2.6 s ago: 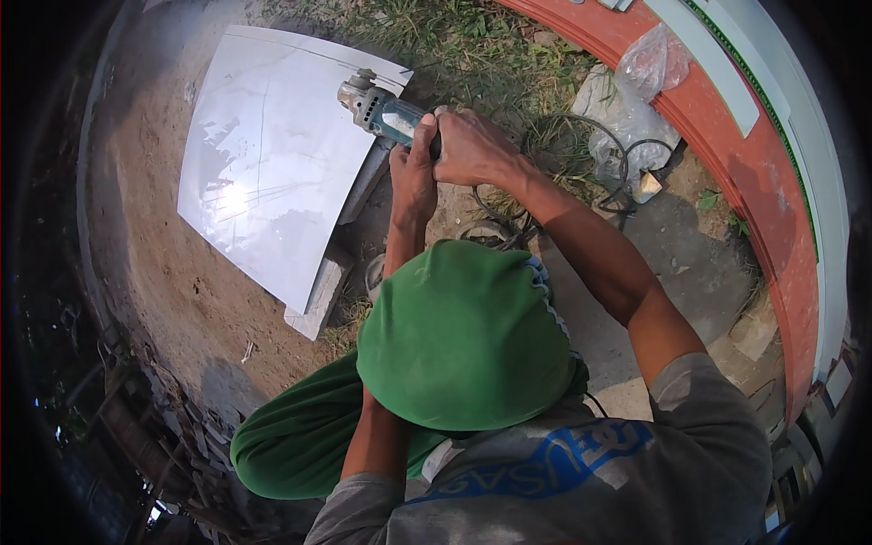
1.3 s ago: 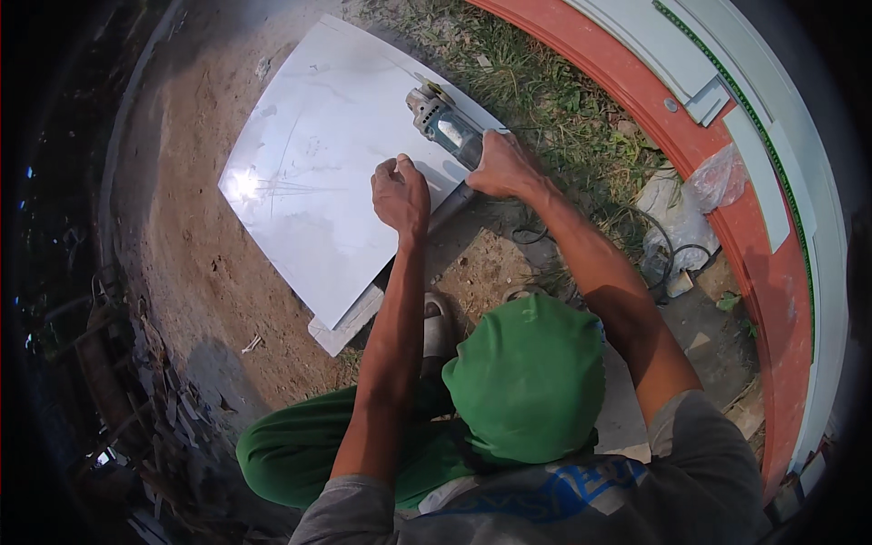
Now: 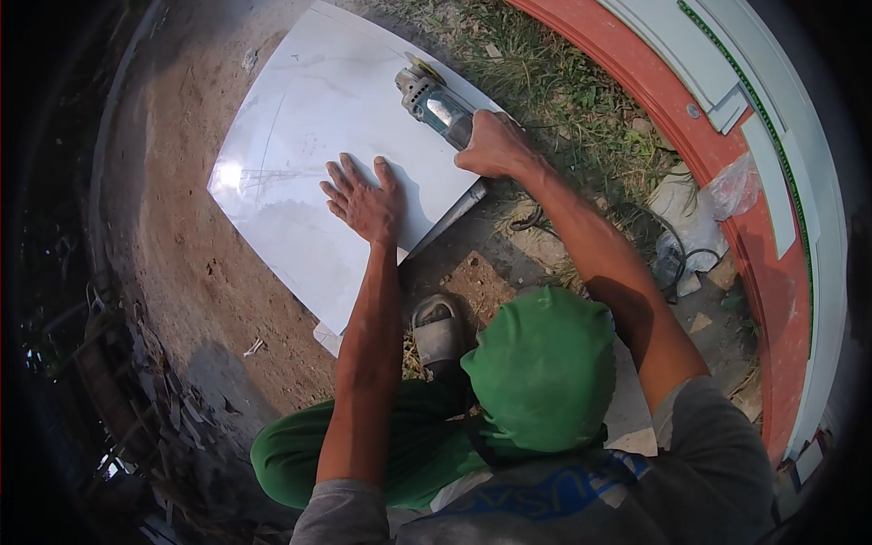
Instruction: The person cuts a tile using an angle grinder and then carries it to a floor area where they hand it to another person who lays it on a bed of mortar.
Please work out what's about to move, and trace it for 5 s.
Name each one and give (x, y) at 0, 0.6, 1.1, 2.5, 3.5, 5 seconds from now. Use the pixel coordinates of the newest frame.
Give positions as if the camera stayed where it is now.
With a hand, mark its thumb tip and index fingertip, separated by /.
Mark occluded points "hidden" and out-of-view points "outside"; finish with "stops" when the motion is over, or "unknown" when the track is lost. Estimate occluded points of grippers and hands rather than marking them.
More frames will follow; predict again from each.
teal and grey angle grinder: (437, 106) (455, 119) (469, 128) (497, 155) (364, 49) (309, 24)
right hand: (473, 154)/(485, 143) (490, 171)/(504, 156) (505, 181)/(518, 168) (532, 210)/(543, 189) (402, 81)/(413, 66) (328, 46)/(339, 36)

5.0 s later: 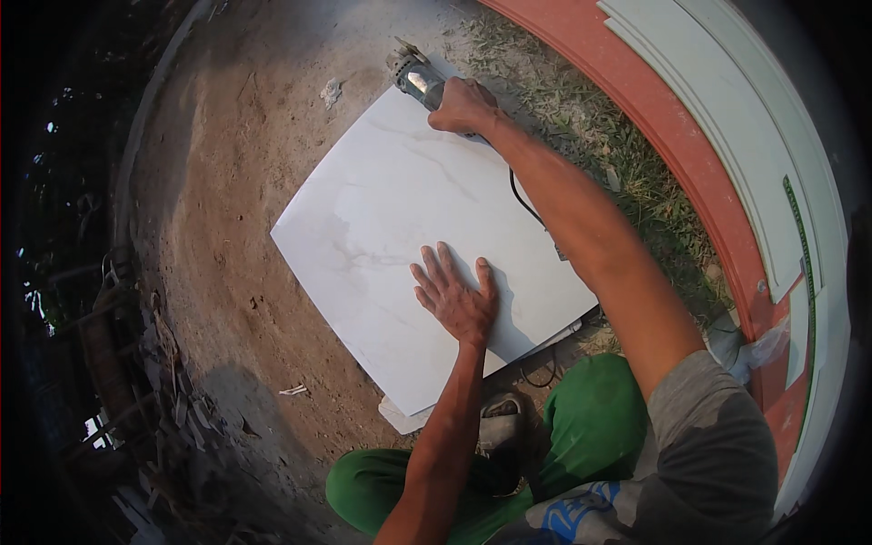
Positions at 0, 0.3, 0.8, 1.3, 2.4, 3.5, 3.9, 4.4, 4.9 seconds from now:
teal and grey angle grinder: (422, 82) (419, 78) (427, 86) (434, 91) (452, 110) (463, 120) (468, 126) (465, 129) (482, 140)
right hand: (443, 119)/(452, 105) (439, 117)/(451, 106) (447, 126)/(462, 116) (455, 135)/(466, 124) (478, 161)/(489, 157) (484, 171)/(501, 168) (491, 177)/(506, 175) (495, 184)/(509, 182) (503, 194)/(517, 186)

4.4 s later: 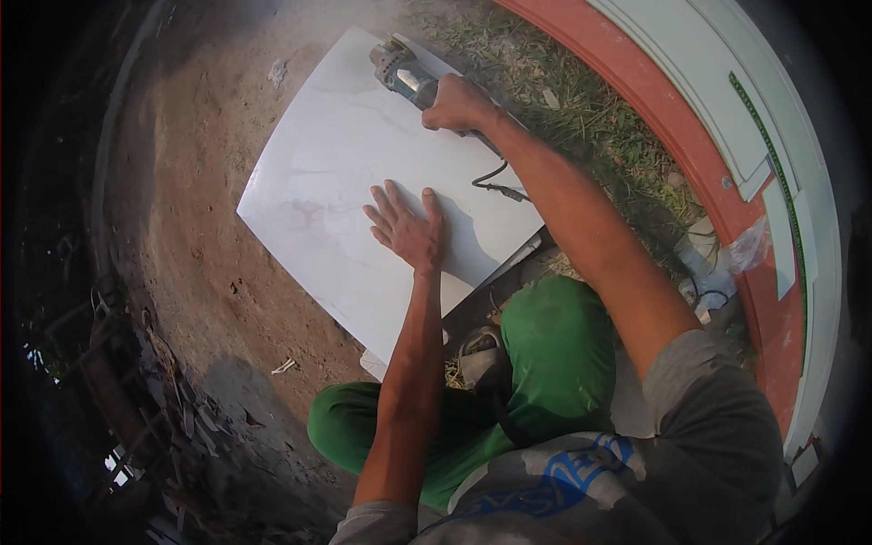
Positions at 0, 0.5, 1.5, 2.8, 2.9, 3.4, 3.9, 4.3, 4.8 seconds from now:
teal and grey angle grinder: (406, 75) (423, 82) (435, 88) (450, 101) (453, 103) (467, 115) (478, 128) (493, 142) (595, 204)
left hand: (429, 194)/(385, 185) outside/(606, 528) (645, 520)/(690, 479) (614, 528)/(721, 443) (612, 526)/(722, 441) (618, 519)/(728, 430) (635, 524)/(738, 440) outside/(745, 476) outside/(757, 516)
right hand: (441, 119)/(455, 117) (450, 127)/(463, 120) (459, 133)/(467, 120) (476, 149)/(484, 142) (477, 150)/(486, 144) (489, 165)/(497, 157) (501, 178)/(508, 170) (512, 193)/(525, 188) (600, 264)/(609, 241)

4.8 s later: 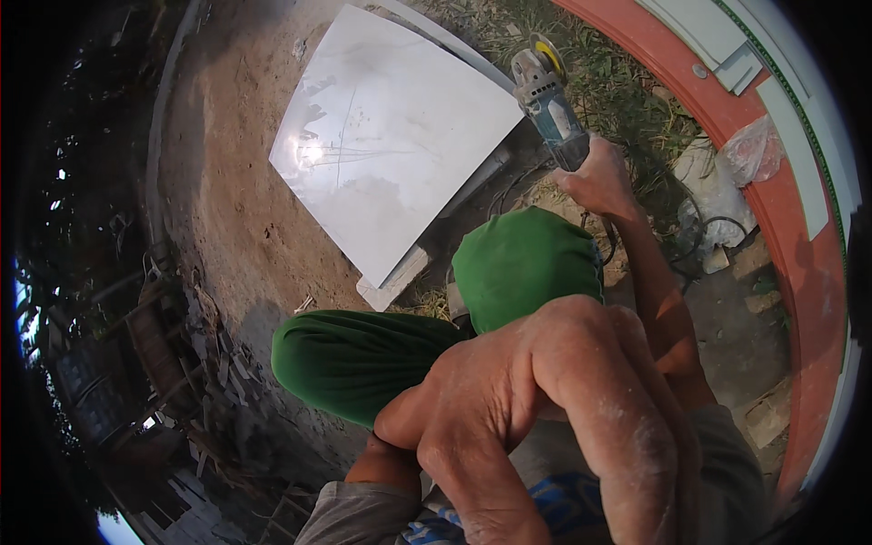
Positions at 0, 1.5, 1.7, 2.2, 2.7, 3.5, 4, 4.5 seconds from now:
teal and grey angle grinder: (550, 109) (470, 81) (462, 81) (453, 78) (446, 72) (454, 104) (483, 95) (471, 77)
left hand: outside/(720, 544) (417, 221)/(431, 222) (415, 235)/(424, 234) (420, 236)/(434, 238) (421, 237)/(434, 239) (408, 185)/(384, 179) (417, 121)/(364, 93) (422, 123)/(368, 90)
right hand: (564, 170)/(579, 151) (503, 127)/(516, 114) (491, 125)/(505, 114) (485, 119)/(495, 115) (474, 113)/(487, 110) (485, 153)/(503, 131) (505, 140)/(531, 119) (491, 122)/(511, 108)

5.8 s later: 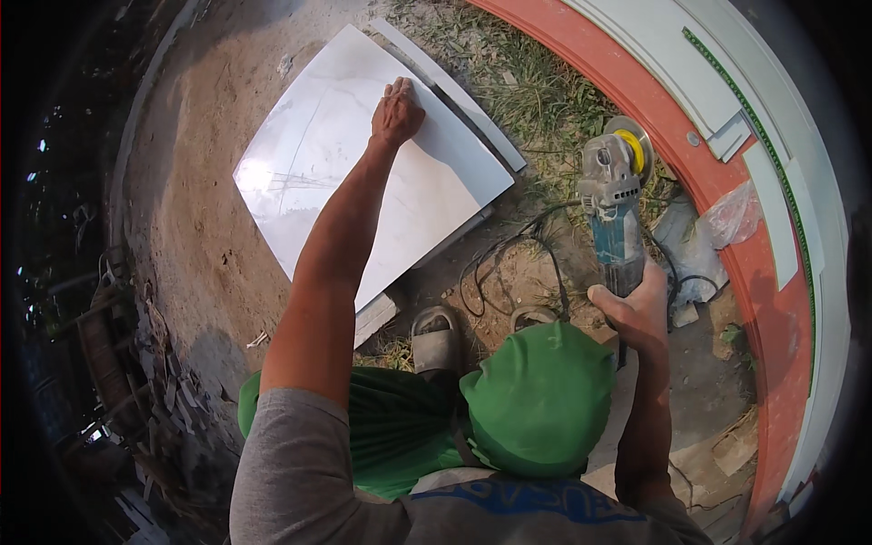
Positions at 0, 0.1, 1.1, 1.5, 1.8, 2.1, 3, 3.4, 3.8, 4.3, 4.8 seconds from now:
teal and grey angle grinder: (614, 215) (611, 218) (627, 229) (634, 244) (637, 250) (648, 251) (526, 187) (447, 150) (445, 148) (453, 155) (460, 166)
large white marble-pattern tile: (361, 163) (361, 163) (361, 163) (361, 163) (353, 179) (331, 169) (358, 178) (356, 178) (352, 180) (353, 187) (354, 190)
left hand: (411, 106)/(407, 79) (402, 102)/(398, 75) (441, 177)/(417, 155) (402, 253)/(412, 256) (369, 253)/(379, 253) (308, 239)/(314, 241) (384, 257)/(388, 267) (393, 248)/(407, 251) (395, 251)/(409, 251) stops
right hand: (600, 287)/(611, 249) (599, 293)/(610, 254) (606, 302)/(619, 273) (610, 318)/(631, 293) (616, 325)/(639, 305) (621, 326)/(642, 307) (536, 252)/(556, 225) (470, 204)/(484, 185) (466, 201)/(476, 188) (473, 206)/(486, 194) (479, 215)/(493, 205)

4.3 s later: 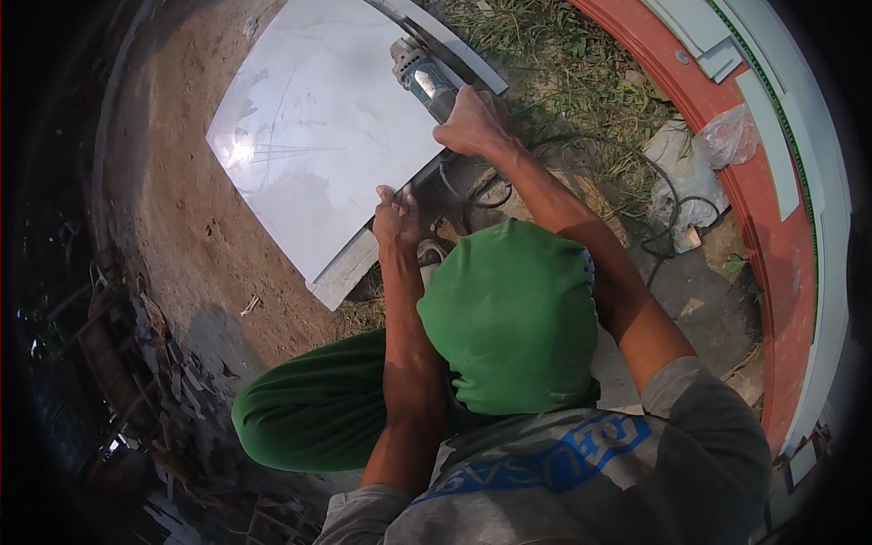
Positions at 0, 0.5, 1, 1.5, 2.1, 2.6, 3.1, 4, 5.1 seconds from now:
teal and grey angle grinder: (425, 80) (434, 90) (443, 95) (460, 102) (464, 115) (471, 125) (483, 132) (410, 56) (359, 16)
large white marble-pattern tile: (324, 129) (325, 133) (326, 132) (334, 128) (330, 133) (329, 136) (325, 123) (324, 110) (324, 110)
left hand: (378, 187)/(390, 185) (380, 186)/(388, 184) (379, 185)/(387, 184) (379, 184)/(388, 182) (378, 185)/(384, 182) (376, 184)/(386, 182) (375, 185)/(388, 184) (355, 96)/(317, 104) (360, 100)/(321, 107)
right hand: (451, 129)/(464, 118) (458, 138)/(473, 129) (464, 147)/(483, 135) (475, 160)/(497, 141) (488, 170)/(505, 152) (495, 182)/(513, 161) (502, 189)/(522, 171) (435, 96)/(454, 80) (379, 48)/(400, 37)

